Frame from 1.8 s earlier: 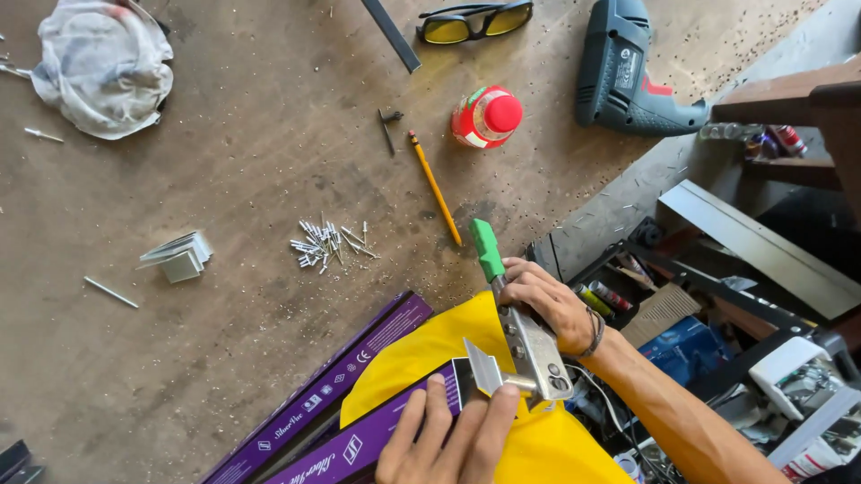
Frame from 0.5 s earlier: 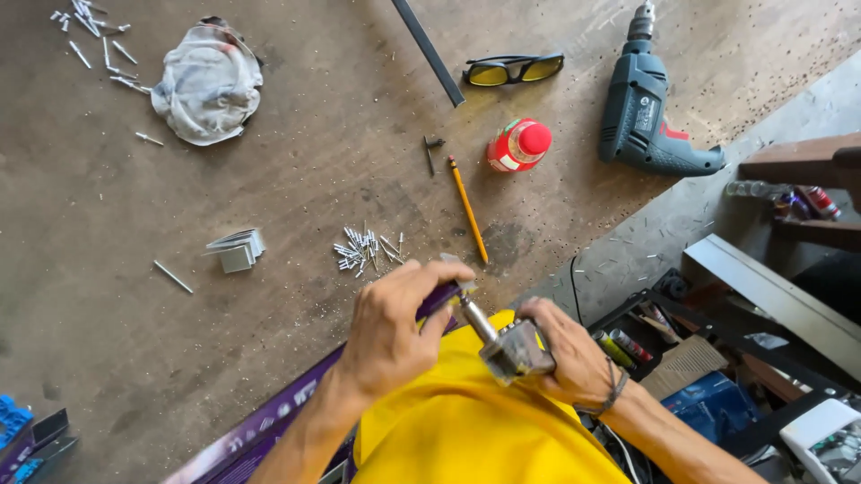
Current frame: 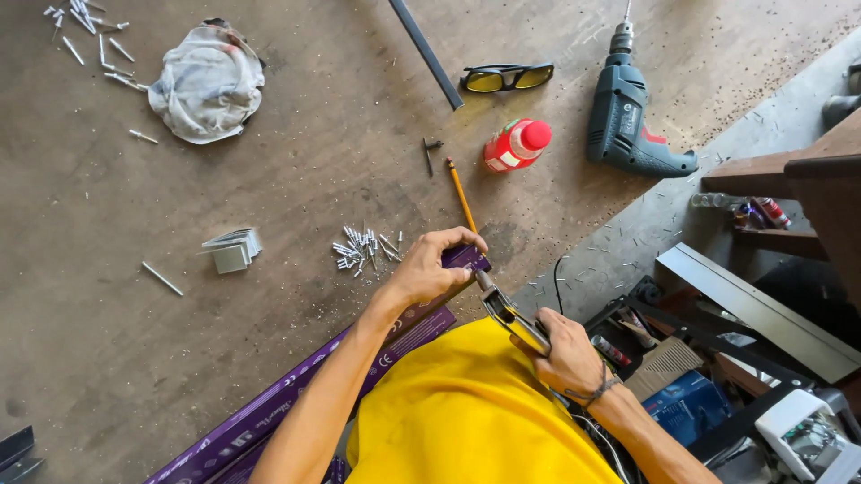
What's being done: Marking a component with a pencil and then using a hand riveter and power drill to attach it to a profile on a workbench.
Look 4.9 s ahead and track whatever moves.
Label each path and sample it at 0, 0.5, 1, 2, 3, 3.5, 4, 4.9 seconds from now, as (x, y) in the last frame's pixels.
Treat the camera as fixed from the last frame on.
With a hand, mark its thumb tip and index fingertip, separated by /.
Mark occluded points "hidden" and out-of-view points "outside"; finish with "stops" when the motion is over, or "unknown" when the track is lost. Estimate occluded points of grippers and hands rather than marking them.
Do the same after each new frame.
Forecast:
yellow hand riveter with green grip: (518, 325) (509, 314) (511, 309) (512, 303) (606, 339) (592, 324) (658, 320) (560, 277)
long purple profile: (299, 383) (296, 381) (287, 389) (276, 393) (277, 390) (274, 396) (252, 424) (252, 424)
left hand: (462, 274)/(482, 254) (457, 270)/(475, 245) (460, 273)/(477, 246) (454, 265)/(473, 239) (448, 264)/(465, 240) (445, 264)/(470, 240) (419, 232)/(414, 219) (461, 217)/(463, 203)
right hand: (512, 339)/(536, 337) (509, 329)/(524, 318) (529, 340)/(535, 316) (521, 335)/(530, 312) (620, 364)/(620, 344) (601, 346)/(601, 335) (649, 346)/(629, 321) (571, 268)/(541, 295)

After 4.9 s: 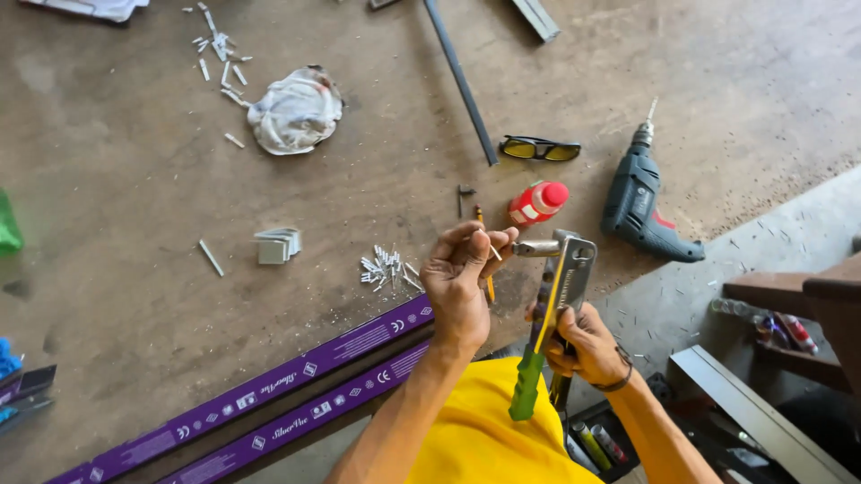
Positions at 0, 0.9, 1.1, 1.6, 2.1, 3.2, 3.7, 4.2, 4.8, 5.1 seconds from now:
yellow hand riveter with green grip: (556, 309) (493, 300) (474, 284) (548, 283) (554, 269) (534, 265) (553, 270) (530, 324) (511, 312) (519, 302)
long purple profile: (269, 390) (269, 390) (269, 390) (269, 390) (258, 412) (262, 426) (267, 390) stops
white blind rivet: (492, 250) (428, 244) (411, 221) (491, 218) (506, 215) (496, 214) (508, 216) hidden hidden hidden
left hand: (479, 235)/(482, 224) (442, 255)/(420, 235) (479, 275)/(393, 217) (490, 293)/(450, 227) (492, 322)/(465, 287) (507, 349)/(471, 312) (480, 304)/(476, 274) (476, 305)/(474, 283) stops
right hand: (568, 305)/(538, 327) (492, 304)/(489, 336) (472, 318)/(474, 330) (533, 307)/(545, 317) (526, 291)/(550, 247) (500, 307)/(488, 308) (560, 299)/(565, 252) (525, 344)/(541, 346) (518, 333)/(527, 325) (533, 326)/(536, 317)

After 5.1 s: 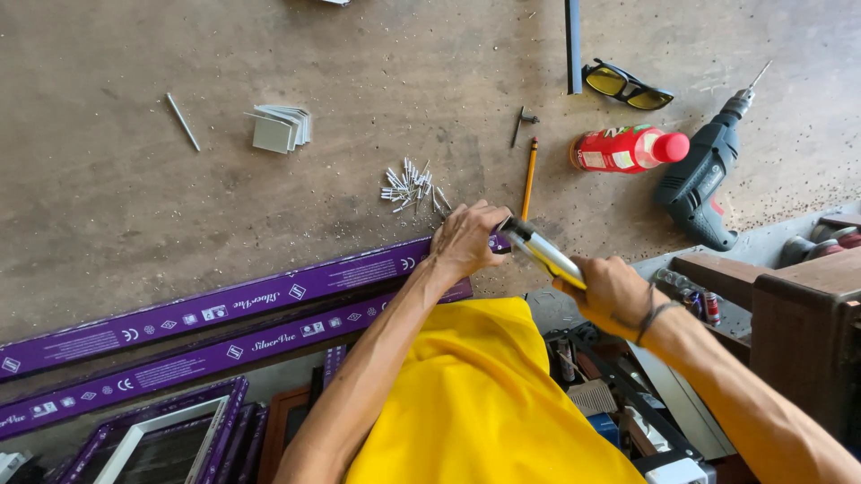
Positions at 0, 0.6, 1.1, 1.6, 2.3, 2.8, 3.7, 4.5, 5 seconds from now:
yellow hand riveter with green grip: (554, 262) (610, 282) (615, 212) stops
dark teal power drill: (701, 175) (701, 175) (702, 166) (756, 340) (591, 305) (576, 286) (561, 274) (708, 347) (745, 178)
long purple profile: (252, 302) (262, 300) (269, 300) (260, 304) (255, 301) (255, 300) (257, 299) (258, 298) (278, 305)
white blind rivet: hidden (614, 217) hidden hidden hidden hidden hidden hidden (665, 146)
left hand: (501, 252)/(507, 228) (507, 252)/(509, 226) (521, 250)/(505, 220) (507, 260)/(512, 223) (504, 257)/(512, 224) (505, 257)/(512, 225) (505, 255)/(510, 229) (512, 262)/(515, 224) (514, 263)/(517, 228)
right hand: (564, 291)/(567, 281) (589, 308)/(619, 292) (643, 207)/(728, 157) (743, 374)/(795, 313) (588, 348)/(598, 274) (574, 328)/(567, 246) (556, 314)/(547, 238) (704, 403)/(722, 299) (704, 220)/(745, 177)

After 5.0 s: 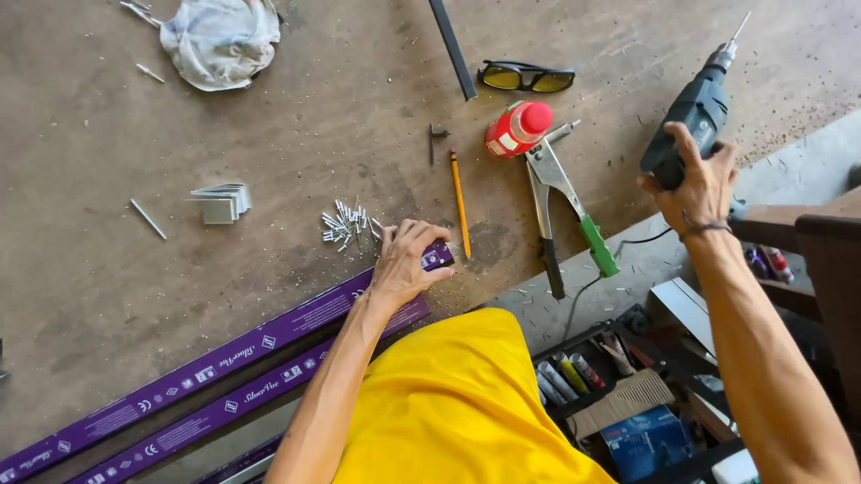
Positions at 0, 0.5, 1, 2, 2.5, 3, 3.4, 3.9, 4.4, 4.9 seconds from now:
yellow hand riveter with green grip: (560, 202) (560, 202) (599, 271) (480, 274) (477, 262) (487, 270) (484, 260) (481, 273) (473, 269) (490, 271)
long purple profile: (235, 358) (228, 353) (214, 361) stops
white blind rivet: (576, 122) (576, 122) (560, 187) hidden hidden hidden hidden hidden hidden hidden
left hand: (455, 273)/(448, 239) (432, 276)/(411, 236) (446, 261)/(429, 233) stops
right hand: (648, 183)/(669, 129) (578, 198)/(631, 147) (569, 278)/(582, 279) (465, 293)/(489, 302) (483, 285)/(498, 282) (516, 312)/(510, 303) (478, 287)/(497, 276) (506, 313)/(504, 302) (467, 295)/(492, 285) (517, 310)/(513, 292)

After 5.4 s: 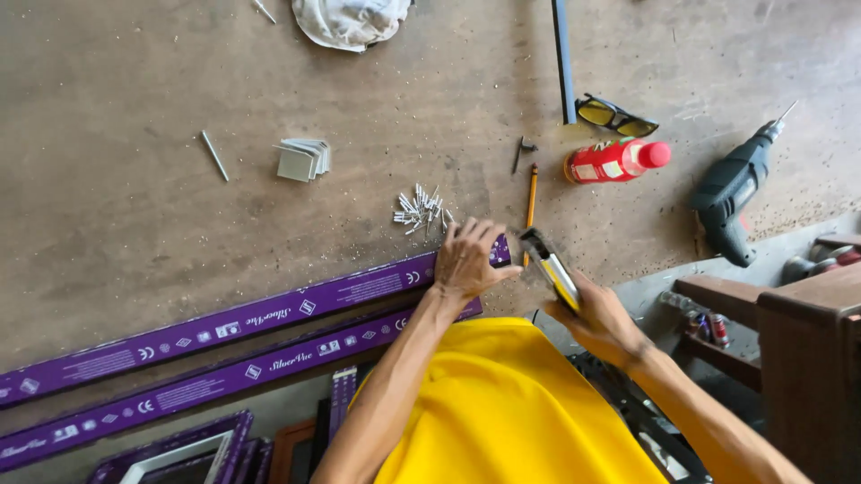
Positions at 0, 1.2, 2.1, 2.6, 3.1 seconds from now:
yellow hand riveter with green grip: (558, 278) (539, 275) (491, 261) (534, 237) (608, 243)
long purple profile: (260, 319) (222, 335) stops
white blind rivet: hidden (503, 219) (401, 180) (461, 140) (593, 184)
left hand: (519, 265)/(503, 231) (498, 216)/(491, 199) (493, 237)/(386, 173) (545, 237)/(453, 135) (419, 290)/(422, 249)
right hand: (547, 310)/(562, 304) (551, 272)/(516, 293) (491, 297)/(478, 297) (507, 269)/(518, 287) (597, 271)/(624, 236)

